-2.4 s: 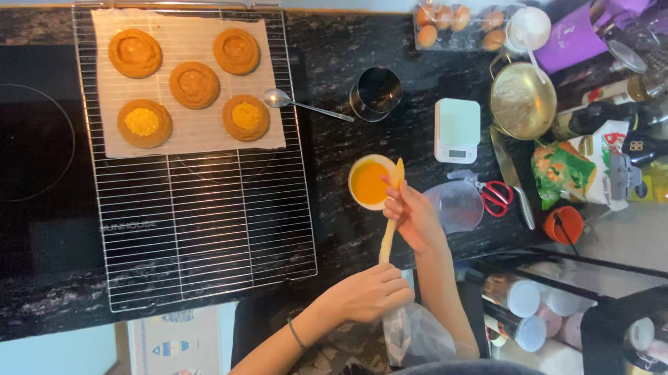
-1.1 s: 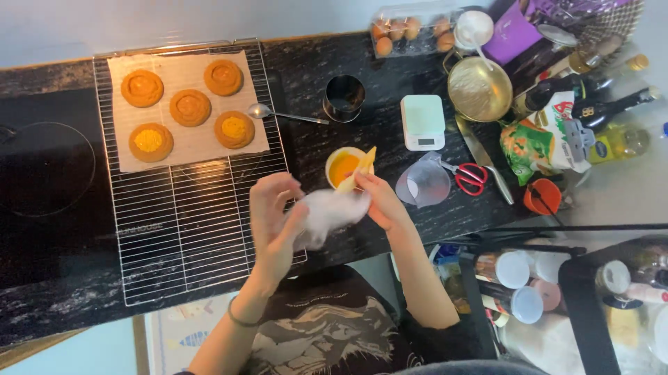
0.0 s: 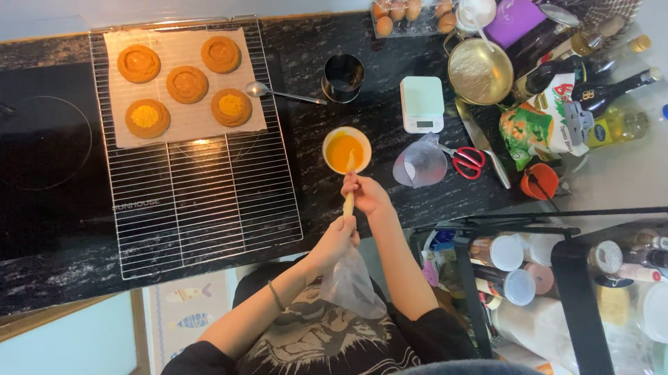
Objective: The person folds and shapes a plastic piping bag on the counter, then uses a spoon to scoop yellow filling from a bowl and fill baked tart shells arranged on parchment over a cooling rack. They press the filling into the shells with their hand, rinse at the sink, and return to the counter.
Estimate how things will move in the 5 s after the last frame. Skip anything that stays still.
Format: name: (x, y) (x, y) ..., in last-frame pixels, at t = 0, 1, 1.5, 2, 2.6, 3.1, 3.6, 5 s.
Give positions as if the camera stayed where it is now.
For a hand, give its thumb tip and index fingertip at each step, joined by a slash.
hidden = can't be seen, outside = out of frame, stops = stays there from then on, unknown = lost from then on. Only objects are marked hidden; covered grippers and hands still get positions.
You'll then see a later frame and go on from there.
clear plastic piping bag: (347, 248) (350, 242) (350, 242) (350, 240) (355, 247) (358, 247) (357, 220) (320, 203)
left hand: (352, 217)/(354, 230) (351, 211)/(354, 225) (352, 213)/(353, 228) (351, 211)/(355, 224) (355, 234)/(357, 230) (348, 241)/(347, 228) (356, 291)/(372, 248) (297, 182)/(294, 173)
right hand: (352, 173)/(350, 172) (350, 156)/(345, 157) (349, 153)/(344, 154) (350, 150)/(346, 153) (362, 171)/(357, 173) (365, 177)/(371, 181) (374, 166)/(371, 167) (335, 177)/(340, 175)

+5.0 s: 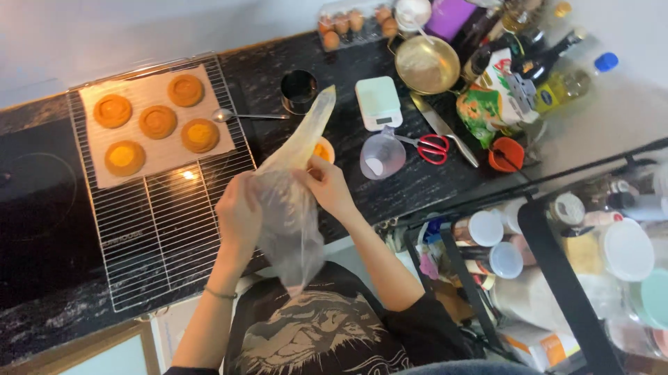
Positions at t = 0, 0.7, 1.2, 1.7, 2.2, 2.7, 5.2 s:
clear plastic piping bag: (286, 198) (333, 200) (384, 249) (399, 243) (409, 222) (403, 178) hidden
left hand: (257, 180)/(253, 173) (311, 249)/(283, 168) (372, 158)/(376, 153) (386, 155)/(386, 152) (386, 161)/(388, 157) (386, 165)/(386, 160) unknown
right hand: (298, 173)/(304, 172) (344, 159)/(335, 166) (393, 209)/(385, 205) (412, 200)/(408, 199) (431, 183)/(428, 179) (420, 172)/(416, 169) unknown

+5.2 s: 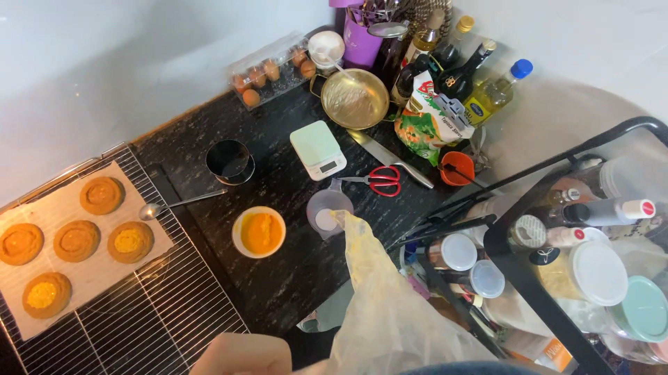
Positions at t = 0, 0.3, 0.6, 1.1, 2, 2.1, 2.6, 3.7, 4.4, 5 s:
clear plastic piping bag: hidden (349, 315) (330, 224) (336, 209) (343, 204) (333, 208) (364, 174) (171, 365) outside (141, 334)

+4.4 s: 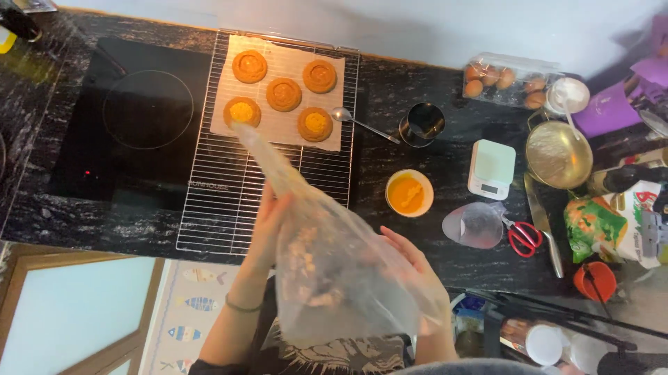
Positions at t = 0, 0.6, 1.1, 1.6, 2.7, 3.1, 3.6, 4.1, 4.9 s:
clear plastic piping bag: (334, 260) (289, 193) (283, 175) (282, 180) (305, 191) (306, 189) (299, 161) stops
long metal spoon: (364, 125) (364, 125) (364, 125) (363, 112) (347, 105) (346, 107) (352, 112) (344, 113) (362, 113)
left hand: (290, 198)/(288, 169) (265, 177)/(259, 168) (251, 155)/(242, 165) (252, 160)/(248, 171) (284, 160)/(286, 160) (284, 157)/(286, 159) (281, 131)/(276, 118) (311, 118)/(309, 92) (324, 190)/(326, 188)
right hand: (386, 269)/(384, 229) (372, 216)/(370, 196) (374, 131)/(374, 121) (372, 118)/(370, 112) (355, 110)/(351, 101) (352, 111)/(348, 103) (360, 114)/(357, 113) (352, 117)/(347, 116) (372, 120)/(366, 120)

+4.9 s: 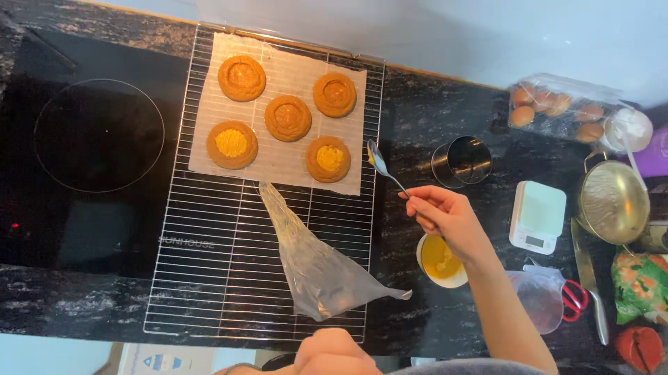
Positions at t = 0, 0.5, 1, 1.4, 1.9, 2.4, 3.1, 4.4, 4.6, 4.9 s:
long metal spoon: (396, 181) (395, 182) (388, 178) (385, 174) (369, 166) (366, 163) (369, 167) (371, 160) stops
left hand: outside/(377, 374) (289, 299)/(299, 269) (273, 283)/(275, 249) (271, 282)/(272, 250) (268, 280)/(270, 249) (269, 270)/(270, 241) (269, 254)/(268, 226) (261, 256)/(258, 228) stops
right hand: (414, 201)/(403, 194) (408, 197)/(401, 190) (401, 194)/(395, 188) (396, 189)/(391, 182) (374, 172)/(374, 163) (373, 169)/(371, 161) (378, 173)/(375, 165) (380, 164)/(377, 158) (381, 160)/(379, 154) (383, 164)/(378, 162)

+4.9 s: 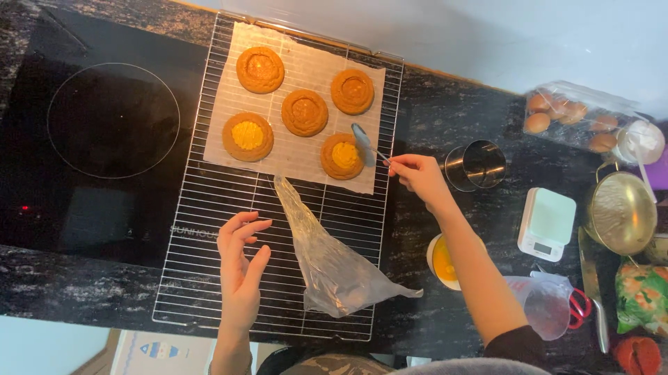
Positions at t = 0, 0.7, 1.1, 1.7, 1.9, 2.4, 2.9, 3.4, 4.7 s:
long metal spoon: (384, 157) (382, 161) (380, 162) (373, 161) (379, 154) (386, 153) (388, 155) (389, 155) (384, 177)
right hand: (393, 163)/(388, 161) (390, 165)/(389, 160) (391, 165)/(388, 160) (382, 164)/(380, 159) (388, 158)/(385, 154) (393, 157)/(392, 153) (397, 160)/(395, 155) (396, 159)/(394, 154) (388, 182)/(390, 181)

